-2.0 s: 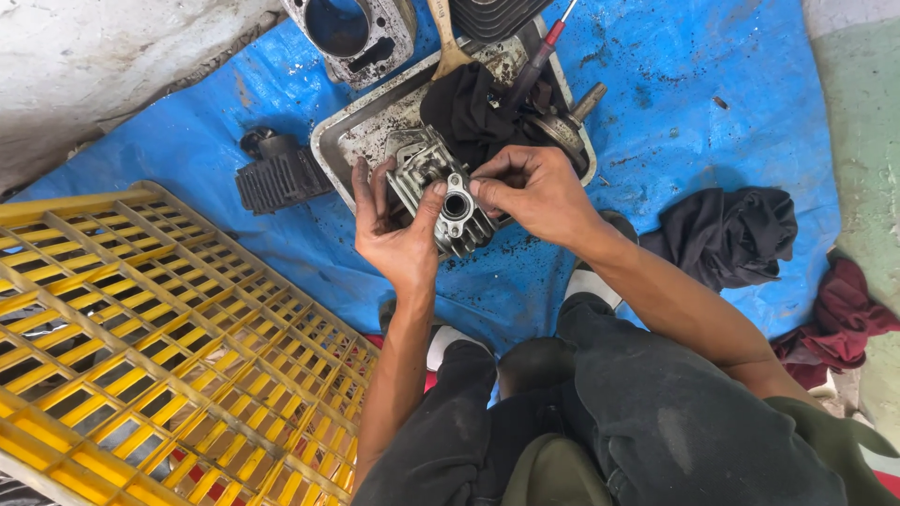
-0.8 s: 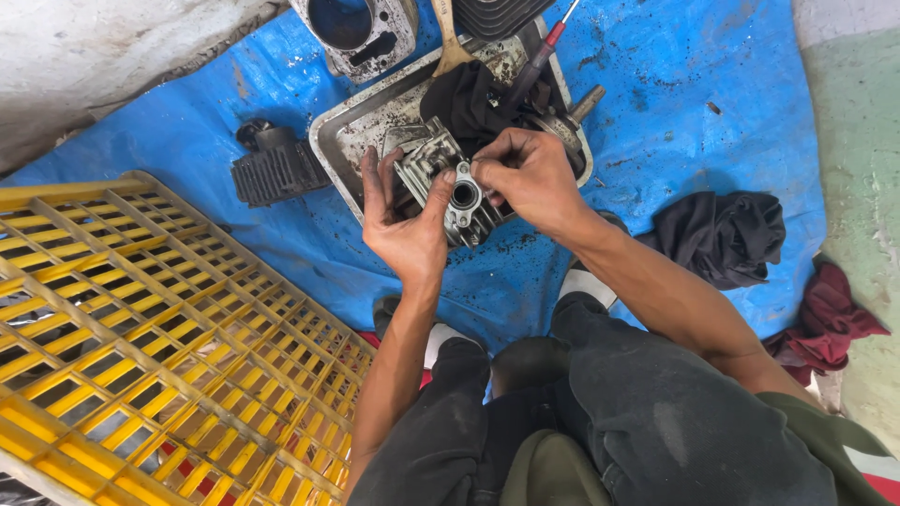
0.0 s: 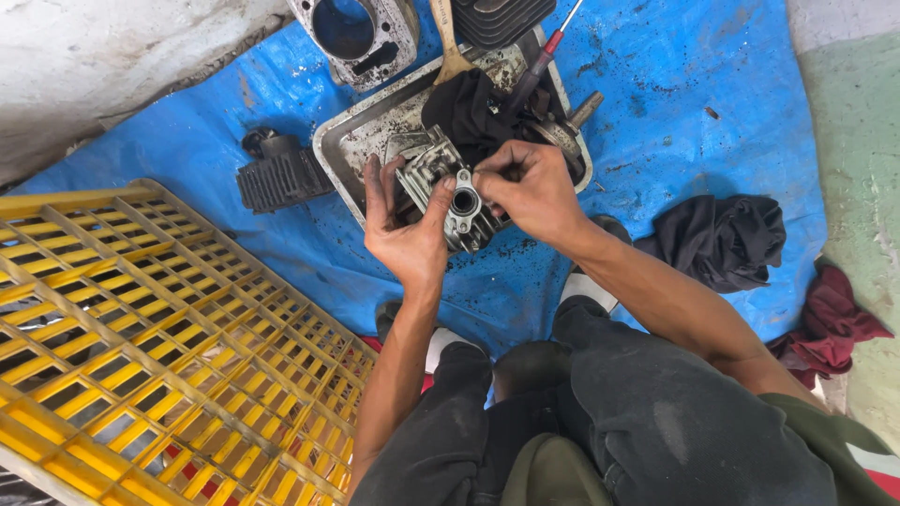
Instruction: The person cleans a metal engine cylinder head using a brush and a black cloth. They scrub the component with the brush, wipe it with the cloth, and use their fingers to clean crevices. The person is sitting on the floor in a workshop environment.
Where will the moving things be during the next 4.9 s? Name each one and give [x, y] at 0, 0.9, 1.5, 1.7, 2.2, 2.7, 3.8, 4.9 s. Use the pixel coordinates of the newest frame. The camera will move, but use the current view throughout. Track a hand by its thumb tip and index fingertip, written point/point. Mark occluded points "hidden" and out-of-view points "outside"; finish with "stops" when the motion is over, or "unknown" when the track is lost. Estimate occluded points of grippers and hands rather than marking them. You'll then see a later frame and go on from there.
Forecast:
small dark abrasive piece: [488, 171] [488, 168] [490, 169] [491, 168] [489, 164] [488, 163] [493, 174] [501, 185]
left hand: [449, 183]/[374, 155] [454, 191]/[432, 166] stops
right hand: [476, 177]/[480, 179] [478, 173]/[479, 172] [476, 174]/[480, 176] [475, 174]/[479, 176] [475, 166]/[477, 167] [474, 164]/[478, 166] [475, 177]/[477, 170] [484, 193]/[483, 184]

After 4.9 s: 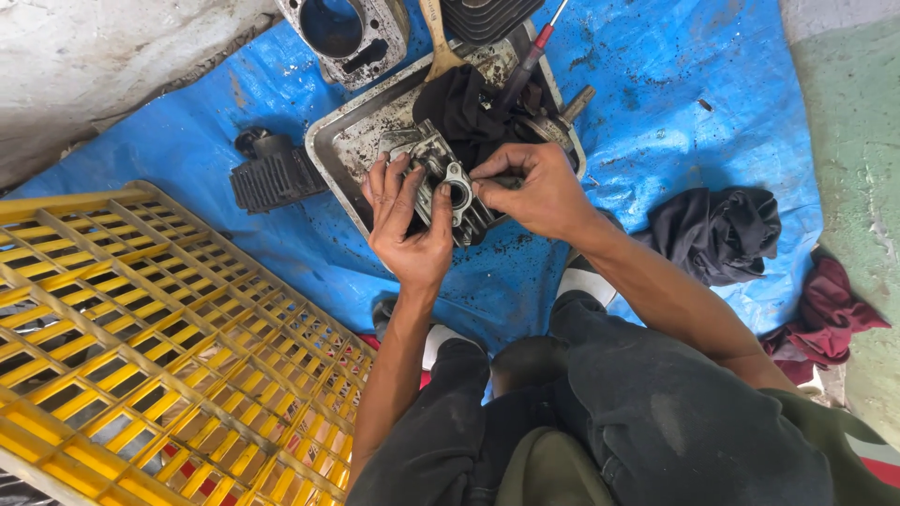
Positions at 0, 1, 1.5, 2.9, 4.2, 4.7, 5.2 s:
finned metal cylinder head: [442, 186] [439, 185] [438, 186] [436, 193] [418, 211] stops
small dark abrasive piece: [494, 181] [489, 179] [490, 187] [475, 148] [442, 185] [441, 186] [450, 188]
left hand: [443, 187]/[423, 170] [439, 183]/[418, 164] [438, 185]/[419, 165] [434, 191]/[414, 172] [411, 213]/[386, 194] stops
right hand: [477, 190]/[475, 180] [472, 185]/[470, 175] [474, 191]/[473, 183] [458, 151]/[456, 141] [434, 188]/[425, 175] [431, 185]/[423, 173] [442, 197]/[437, 170]

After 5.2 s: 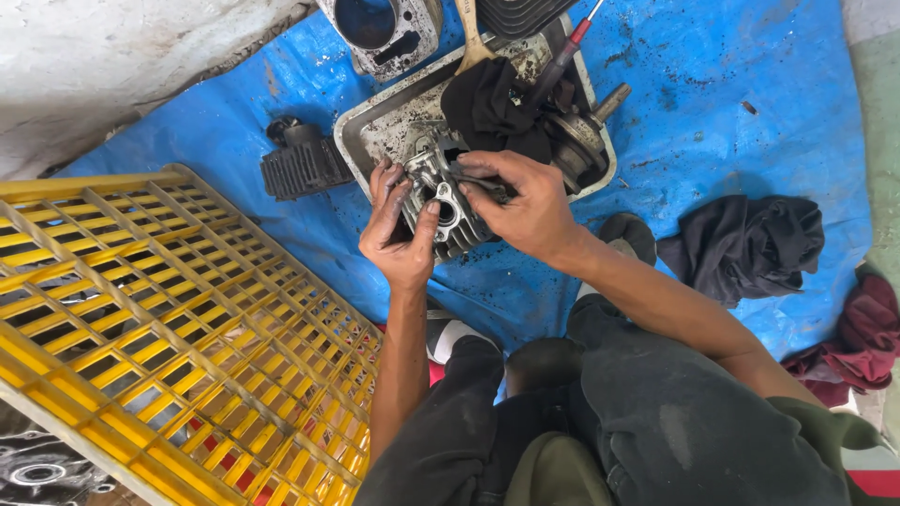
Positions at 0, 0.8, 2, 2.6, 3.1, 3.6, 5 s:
right hand: [468, 187]/[465, 160] [466, 182]/[473, 174] [466, 182]/[483, 179] [461, 179]/[479, 176] [466, 182]/[482, 182] stops

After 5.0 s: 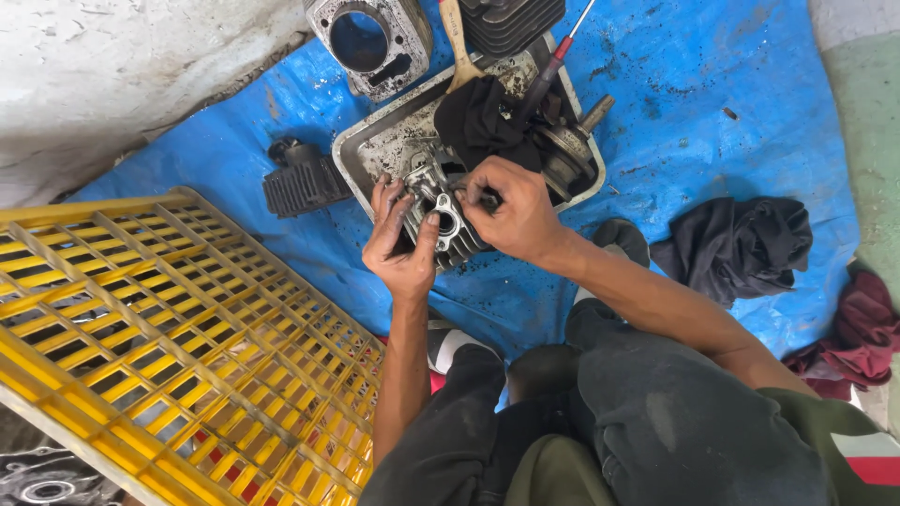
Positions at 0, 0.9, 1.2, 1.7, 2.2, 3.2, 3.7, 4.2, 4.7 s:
small dark abrasive piece: [480, 198] [474, 192] [476, 195] [474, 190] [476, 107] [451, 153] stops
right hand: [461, 196]/[478, 195] [456, 189]/[471, 190] [459, 193]/[476, 193] [456, 187]/[470, 186] [472, 109]/[481, 89] [434, 154]/[433, 147] [436, 155]/[435, 152] [436, 151]/[434, 148] [433, 148]/[433, 143]

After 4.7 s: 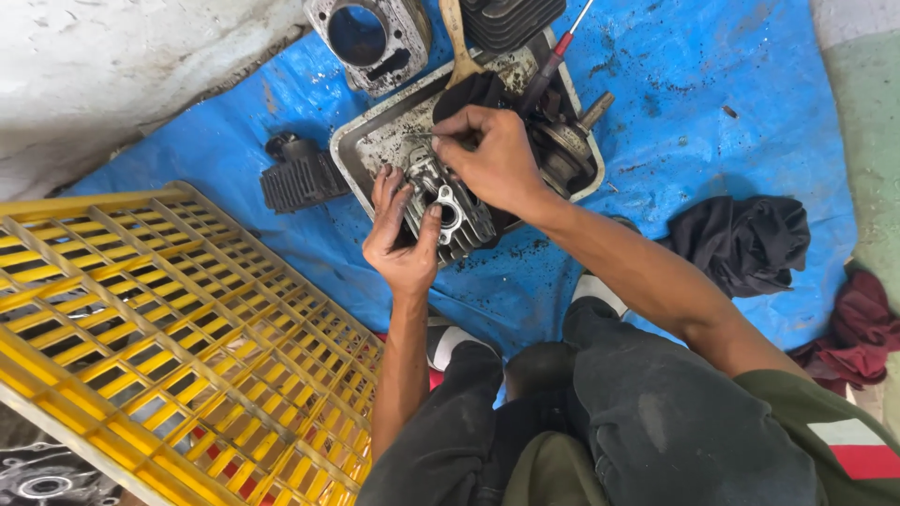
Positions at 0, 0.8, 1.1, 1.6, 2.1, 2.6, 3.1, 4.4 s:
small dark abrasive piece: [453, 141] [459, 142] [459, 138] [459, 137] [505, 168] [477, 161] [474, 167] [467, 144]
left hand: [434, 208]/[412, 186] [460, 219]/[422, 169] [465, 214]/[425, 165] [468, 213]/[426, 161] [464, 212]/[424, 161] [463, 218]/[426, 162] [461, 221]/[427, 167] [459, 224]/[400, 161]
right hand: [435, 142]/[435, 137] [442, 141]/[441, 131] [445, 139]/[442, 129] [446, 140]/[444, 130] [493, 169]/[488, 158] [462, 159]/[459, 145] [461, 166]/[458, 153] [454, 148]/[451, 135]

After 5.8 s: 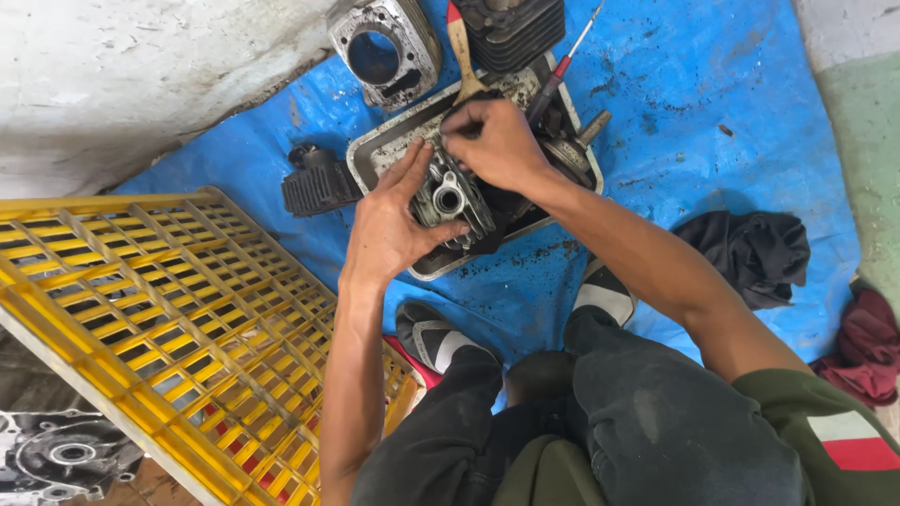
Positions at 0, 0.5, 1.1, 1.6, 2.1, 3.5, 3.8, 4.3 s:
small dark abrasive piece: [461, 132] [461, 136] [458, 127] [490, 175] [458, 113] [515, 87] hidden hidden
black cleaning cloth: [482, 103] [482, 103] [482, 103] [482, 103] [482, 103] [482, 103] [462, 121] [424, 108]
left hand: [464, 235]/[425, 142] [460, 239]/[425, 144] [460, 233]/[427, 143] [451, 208]/[424, 141] [447, 196]/[424, 145] [445, 196]/[421, 147] stops
right hand: [447, 139]/[445, 134] [450, 143]/[447, 135] [442, 133]/[442, 127] [484, 174]/[478, 166] [440, 115]/[439, 107] [506, 96]/[524, 82] [489, 111]/[499, 92] [481, 192]/[451, 157]

